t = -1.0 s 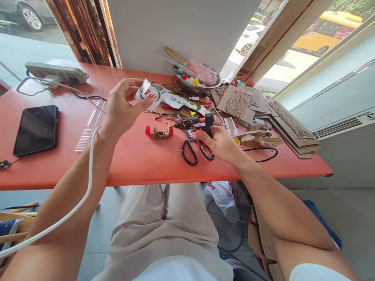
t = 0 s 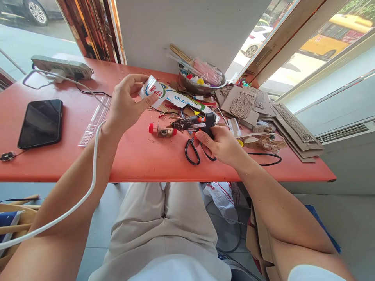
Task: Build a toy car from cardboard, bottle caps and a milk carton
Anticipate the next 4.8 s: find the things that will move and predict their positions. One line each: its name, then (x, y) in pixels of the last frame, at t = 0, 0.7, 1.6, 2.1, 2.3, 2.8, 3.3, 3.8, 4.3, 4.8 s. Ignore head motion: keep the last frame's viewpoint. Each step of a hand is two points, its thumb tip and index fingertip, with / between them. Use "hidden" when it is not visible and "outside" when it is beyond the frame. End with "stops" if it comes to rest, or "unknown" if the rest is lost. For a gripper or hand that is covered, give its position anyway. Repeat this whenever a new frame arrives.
small milk carton piece with red logo: (154, 91) (154, 90) (153, 90) (153, 89) (154, 89) (152, 93) (152, 96) (162, 116) (161, 123) (161, 129)
black hot glue gun: (197, 123) (185, 116) (185, 124) (185, 126) (185, 129) (282, 118) (243, 146) (234, 138) (239, 141) (239, 141)
left hand: (159, 100)/(149, 82) (160, 97)/(152, 82) (159, 98)/(152, 81) (162, 96)/(151, 82) (162, 97)/(150, 81) (155, 100)/(148, 82) (153, 103)/(147, 83) (165, 124)/(167, 106) (164, 129)/(166, 113) (168, 133)/(165, 118)
right hand: (188, 128)/(198, 146) (173, 122)/(187, 138) (176, 129)/(189, 144) (175, 131)/(192, 145) (175, 134)/(189, 147) (259, 130)/(263, 122) (239, 151)/(239, 141) (233, 137)/(239, 129) (188, 131)/(186, 121) (170, 128)/(169, 115)

